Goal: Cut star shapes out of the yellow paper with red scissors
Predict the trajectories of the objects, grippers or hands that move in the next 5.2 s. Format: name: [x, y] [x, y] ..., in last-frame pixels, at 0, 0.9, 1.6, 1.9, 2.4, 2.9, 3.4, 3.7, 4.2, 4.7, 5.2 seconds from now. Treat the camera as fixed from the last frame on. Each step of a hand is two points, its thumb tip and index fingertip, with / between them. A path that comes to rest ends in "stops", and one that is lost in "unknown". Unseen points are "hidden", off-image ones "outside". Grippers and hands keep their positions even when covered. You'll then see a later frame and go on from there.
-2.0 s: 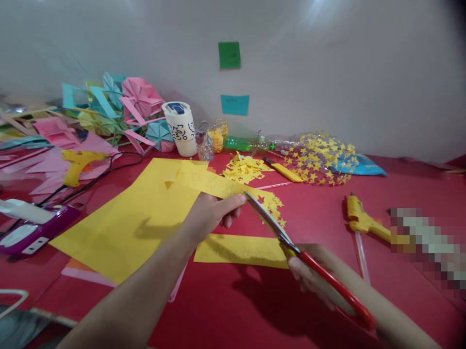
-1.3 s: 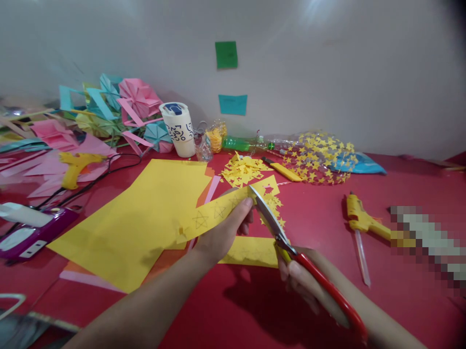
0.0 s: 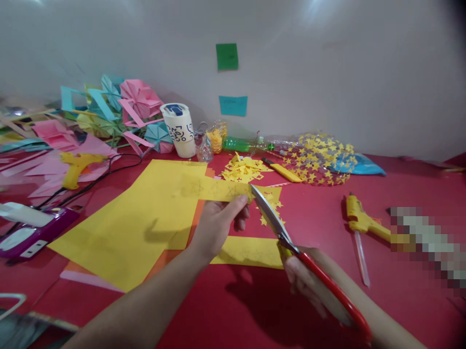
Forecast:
yellow paper strip with star outlines and cutouts: [221, 191] [239, 173] [240, 177] [236, 174] [240, 172] [242, 176] [243, 177] [244, 178] [244, 178] [244, 184] [245, 185]
left hand: [245, 195]/[247, 215] [240, 188]/[238, 199] [240, 190]/[236, 202] [238, 190]/[240, 192] [239, 191]/[244, 194] [241, 192]/[242, 201] [242, 192]/[240, 202] [243, 193]/[240, 202] [244, 193]/[238, 205] [239, 193]/[234, 205] [240, 193]/[233, 204]
right hand: [274, 263]/[295, 280] [281, 262]/[296, 283] [278, 260]/[294, 279] [273, 259]/[294, 277] [276, 260]/[300, 275] [286, 263]/[300, 281] [282, 260]/[301, 279] [280, 259]/[300, 280] [281, 263]/[304, 280] [278, 262]/[303, 280] [277, 267]/[305, 280]

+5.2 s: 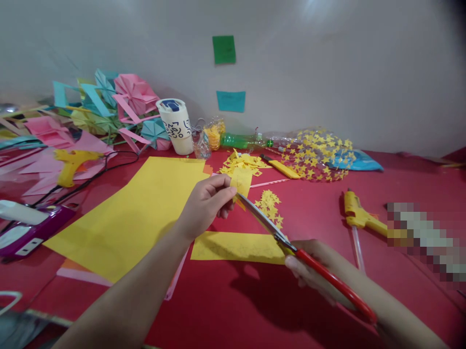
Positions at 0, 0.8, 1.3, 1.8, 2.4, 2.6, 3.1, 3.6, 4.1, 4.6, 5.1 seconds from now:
yellow paper strip with star outlines and cutouts: [242, 181] [227, 178] [227, 177] [231, 169] [245, 178] [257, 176] [257, 184] [260, 184] [261, 185] [260, 187] [255, 187]
left hand: [237, 189]/[230, 200] [245, 195]/[247, 204] [245, 195]/[245, 204] [243, 192]/[241, 201] [241, 187]/[239, 197] [237, 186]/[235, 194] [239, 188]/[237, 197] [238, 190]/[236, 197] [240, 190]/[236, 198] [239, 191]/[237, 197] [237, 190]/[236, 201]
right hand: [274, 262]/[302, 275] [284, 258]/[289, 280] [279, 251]/[292, 277] [277, 252]/[294, 274] [275, 255]/[294, 275] [277, 258]/[296, 276] [280, 267]/[304, 279] [277, 265]/[291, 280] [277, 261]/[298, 278] [275, 263]/[295, 278] [276, 263]/[294, 278]

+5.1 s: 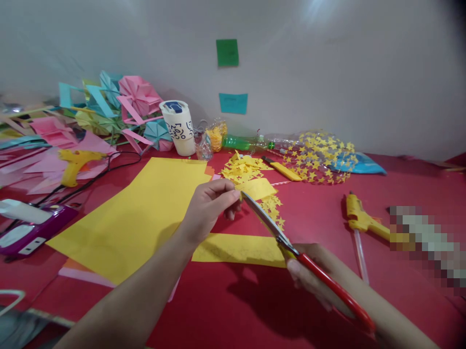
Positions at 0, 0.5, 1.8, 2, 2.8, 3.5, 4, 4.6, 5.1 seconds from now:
red-handled scissors: [297, 255] [295, 254] [296, 254] [295, 254] [296, 254] [299, 242] [296, 238] [302, 235] [303, 234]
yellow paper strip with star outlines and cutouts: [257, 189] [254, 186] [245, 189] [242, 188] [251, 187] [234, 222] stops
small yellow paper star: hidden hidden hidden hidden hidden [238, 203] [276, 245] [279, 245] [282, 235]
left hand: [239, 192]/[238, 203] [244, 197]/[246, 209] [241, 191]/[242, 202] [241, 191]/[242, 200] [245, 204]/[241, 215] [236, 209]/[230, 214] [270, 258]/[265, 260] [278, 253]/[277, 256] [277, 236]/[274, 242]
right hand: [278, 266]/[296, 282] [279, 268]/[294, 288] [273, 261]/[294, 282] [274, 260]/[290, 283] [283, 255]/[287, 290] [282, 243]/[290, 269] [279, 254]/[282, 260] [278, 247]/[283, 253] [282, 244]/[293, 260]

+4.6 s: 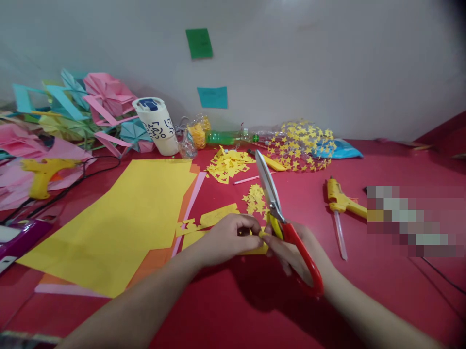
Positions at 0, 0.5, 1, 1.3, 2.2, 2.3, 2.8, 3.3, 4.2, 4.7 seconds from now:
red-handled scissors: [283, 222] [283, 221] [277, 236] stops
small yellow paper star: [262, 234] [263, 224] [228, 189] [224, 187] [226, 189] [226, 189] [225, 190] [223, 191] [222, 191] [225, 189]
left hand: [261, 242]/[260, 245] [258, 225]/[256, 231] [226, 191]/[224, 196] [223, 188]/[223, 192] [226, 191]/[226, 194] [226, 191]/[225, 195] [226, 192]/[222, 197] [225, 192]/[219, 197] [223, 192]/[218, 198] [225, 193]/[223, 204]
right hand: [261, 236]/[266, 241] [263, 233]/[275, 246] [262, 253]/[273, 257] [263, 255]/[272, 258] [259, 250]/[277, 264] [260, 249]/[277, 263] [258, 249]/[278, 263] [260, 246]/[280, 261] [257, 249]/[280, 261] [264, 250]/[280, 263]

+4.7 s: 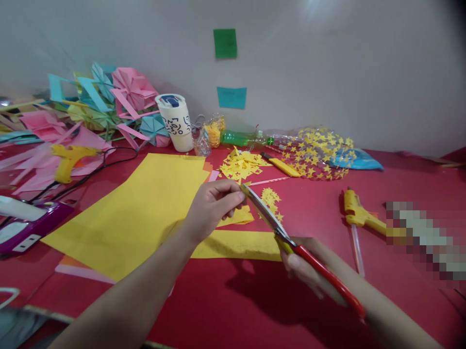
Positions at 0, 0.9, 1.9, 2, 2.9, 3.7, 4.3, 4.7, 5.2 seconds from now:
red-handled scissors: [294, 247] [296, 249] [304, 230] [312, 218] [329, 206] [329, 207] [320, 213] [298, 233] [292, 242]
yellow paper strip with star outlines and cutouts: [234, 217] [234, 217] [234, 217] [234, 217] hidden [229, 218] [251, 219] [238, 198] [239, 209]
left hand: [245, 195]/[241, 205] [244, 197]/[239, 209] [243, 196]/[238, 208] [246, 197]/[240, 208] [272, 222]/[260, 198] [251, 213]/[245, 203] [263, 206]/[259, 211] [244, 182]/[240, 190] [248, 187]/[242, 196]
right hand: [284, 258]/[296, 273] [274, 259]/[294, 272] [291, 233]/[294, 256] [301, 219]/[298, 244] [314, 203]/[310, 226] [311, 204]/[311, 225] [301, 214]/[308, 237] [281, 247]/[297, 254] [278, 255]/[296, 264]

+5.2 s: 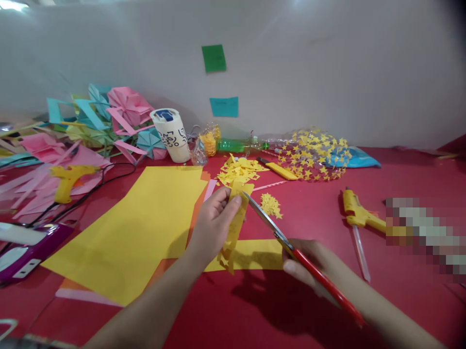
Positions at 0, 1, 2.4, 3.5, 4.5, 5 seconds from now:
red-handled scissors: [293, 250] [293, 253] [294, 254] [297, 262] [294, 257] [293, 254]
yellow paper strip with star outlines and cutouts: [235, 221] [235, 222] [234, 220] [262, 224] [251, 222] [228, 210]
left hand: [244, 197]/[239, 207] [243, 197]/[240, 205] [236, 195]/[231, 213] [246, 203]/[244, 228] [240, 200]/[238, 217] [238, 195]/[237, 199]
right hand: [278, 265]/[298, 273] [275, 260]/[296, 278] [275, 263]/[296, 277] [275, 262]/[285, 286] [271, 262]/[293, 282] [279, 263]/[294, 283]

